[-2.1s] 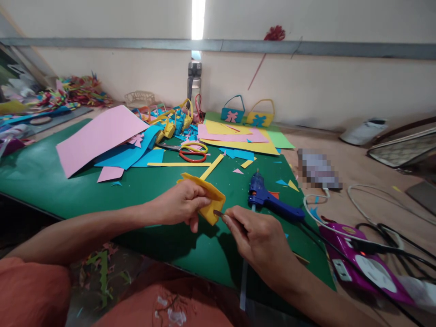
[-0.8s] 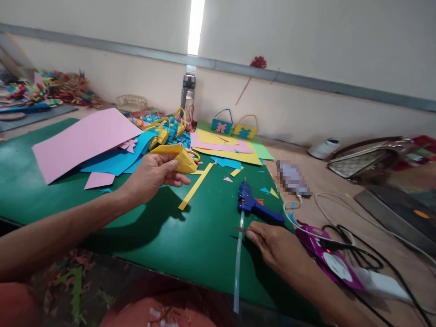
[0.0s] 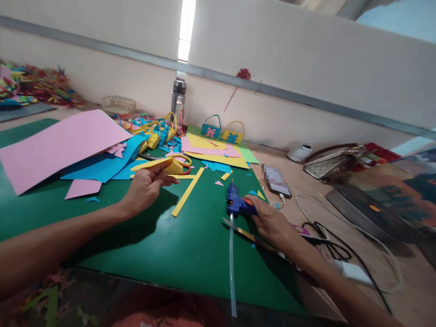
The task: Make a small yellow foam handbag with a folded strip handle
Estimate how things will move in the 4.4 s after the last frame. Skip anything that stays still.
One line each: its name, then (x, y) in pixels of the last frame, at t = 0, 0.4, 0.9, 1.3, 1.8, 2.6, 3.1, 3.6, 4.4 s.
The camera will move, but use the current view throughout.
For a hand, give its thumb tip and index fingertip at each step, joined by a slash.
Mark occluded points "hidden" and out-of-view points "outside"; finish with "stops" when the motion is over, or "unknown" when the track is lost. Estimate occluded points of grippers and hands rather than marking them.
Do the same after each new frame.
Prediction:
yellow foam handbag body: (161, 164) (162, 169) (153, 171) (155, 172) (154, 173) stops
long yellow foam strip: (188, 192) (188, 192) (188, 192) (188, 192) (188, 192) (204, 188) (192, 202) (191, 202) (198, 198)
blue hot glue gun: (236, 203) (254, 182) (232, 191) (220, 182) stops
left hand: (173, 170)/(174, 160) (173, 175)/(181, 166) (168, 175)/(176, 176) (167, 176)/(176, 178) (167, 176)/(175, 180) (166, 180)/(174, 180) (166, 179)/(174, 179) (166, 178)/(173, 181) (164, 176)/(172, 173)
right hand: (255, 213)/(242, 198) (243, 193)/(246, 193) (240, 200)/(236, 181) (223, 198)/(219, 193) (188, 196)/(189, 196) (221, 170)/(225, 178) (202, 189)/(207, 193) (200, 191)/(203, 194) (204, 198)/(198, 200)

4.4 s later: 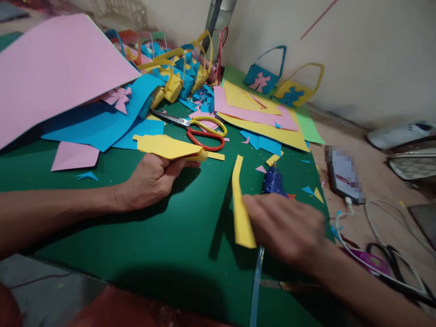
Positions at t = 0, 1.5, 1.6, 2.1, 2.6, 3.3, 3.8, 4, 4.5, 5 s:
yellow foam handbag body: (169, 147) (172, 151) (171, 151) (176, 147) (186, 159) (181, 156) (185, 174) (192, 177) (205, 185) (203, 179)
long yellow foam strip: (239, 202) (224, 204) (224, 204) (217, 211) (231, 202) (236, 223) (218, 202) (217, 201) stops
blue hot glue gun: (273, 183) (273, 183) (273, 183) (273, 183) (273, 183) (273, 183) (273, 183) (273, 183) (293, 211) (383, 263)
left hand: (189, 159)/(200, 153) (192, 163)/(204, 166) (192, 164)/(202, 167) (191, 167)/(196, 161) (204, 187)/(197, 160) (202, 178)/(194, 159) (196, 195)/(213, 198) (201, 199)/(222, 196) (202, 203)/(222, 203) (215, 204)/(222, 196)
right hand: (251, 206)/(238, 203) (233, 229)/(216, 210) (233, 229)/(216, 211) (230, 197)/(227, 200) (241, 198)/(242, 214) (247, 218)/(247, 236) (235, 183)/(231, 184) (307, 199)/(302, 188) (307, 223)/(286, 196) (323, 249)/(315, 228)

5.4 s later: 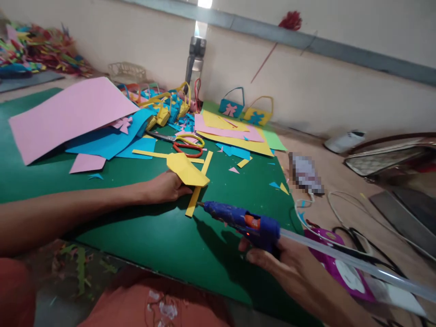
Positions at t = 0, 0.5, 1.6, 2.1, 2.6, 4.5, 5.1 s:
blue hot glue gun: (247, 223) (232, 228) (226, 223) (227, 218) (228, 220) (307, 192) (265, 188)
left hand: (192, 191)/(201, 185) (191, 193)/(191, 192) (192, 193)/(196, 188) (192, 194)/(201, 189) (192, 194)/(201, 190) (194, 194)/(206, 187) (195, 191)/(205, 187)
right hand: (246, 245)/(243, 245) (235, 245)/(234, 246) (231, 242)/(229, 238) (232, 236)/(233, 240) (233, 236)/(229, 232) (296, 207)/(289, 181) (289, 211)/(271, 183)

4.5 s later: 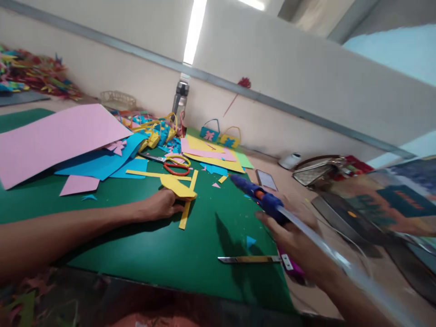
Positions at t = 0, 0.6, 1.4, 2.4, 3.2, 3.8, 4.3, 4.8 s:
yellow foam handbag body: (178, 188) (177, 188) (177, 187) (178, 190) (181, 173) (200, 178) (208, 176) (208, 188)
long yellow foam strip: (189, 202) (189, 202) (189, 202) (189, 202) (197, 190) (213, 194) (218, 187) (284, 186)
blue hot glue gun: (262, 197) (243, 199) (265, 197) stops
left hand: (184, 208)/(194, 201) (186, 205)/(193, 201) (189, 197)/(196, 198) (186, 204)/(193, 203) (199, 195)/(195, 178) (220, 200)/(218, 183) (231, 198)/(224, 183) (221, 205)/(218, 195)
right hand: (259, 209)/(253, 191) (257, 216)/(243, 194) (207, 190)/(203, 183) unknown

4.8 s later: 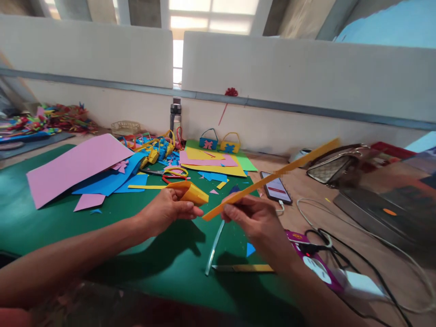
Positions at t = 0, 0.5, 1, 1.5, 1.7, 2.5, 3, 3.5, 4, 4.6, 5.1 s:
yellow foam handbag body: (189, 192) (197, 210) (198, 210) (198, 211) (199, 211) (199, 212) stops
long yellow foam strip: (262, 183) (285, 185) (277, 183) (276, 182) (282, 184) (282, 177) (283, 178) (286, 178) (291, 180) stops
left hand: (200, 207)/(201, 198) (206, 226)/(209, 214) (207, 227)/(211, 212) (208, 225)/(212, 213) (208, 224)/(211, 213) (208, 225)/(212, 214) (209, 227)/(213, 215) (209, 228)/(211, 214) (209, 227)/(212, 213) (206, 206)/(213, 213) (206, 206)/(211, 211)
right hand: (220, 205)/(220, 212) (223, 202)/(222, 209) (222, 203)/(222, 213) (222, 203)/(221, 214) (219, 206)/(218, 213) (218, 207)/(216, 215) (217, 207)/(217, 221) (217, 207)/(217, 219) (219, 207)/(220, 221) (217, 208)/(217, 220) (216, 209)/(214, 221)

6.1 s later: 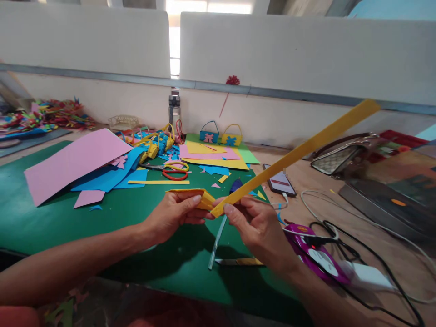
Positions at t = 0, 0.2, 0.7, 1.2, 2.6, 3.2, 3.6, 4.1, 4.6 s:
yellow foam handbag body: (200, 198) (200, 196) (197, 196) (197, 198) (199, 202) (197, 203) (191, 191) (190, 200) (182, 205)
long yellow foam strip: (286, 162) (284, 163) (284, 165) (306, 170) (318, 188) (316, 195) (292, 186) (260, 176) (247, 169)
left hand: (205, 196)/(213, 198) (204, 196)/(212, 196) (204, 195)/(211, 197) (206, 196)/(209, 197) (208, 201)/(211, 201) (207, 203)/(211, 205) (192, 187)/(203, 191) (195, 211)/(197, 220) (180, 217)/(181, 220)
right hand: (224, 204)/(214, 207) (223, 206)/(213, 207) (218, 207)/(209, 203) (220, 205)/(214, 207) (219, 203)/(217, 211) (219, 209)/(219, 218) (214, 213)/(211, 218) (208, 211)/(203, 209) (216, 212)/(208, 212)

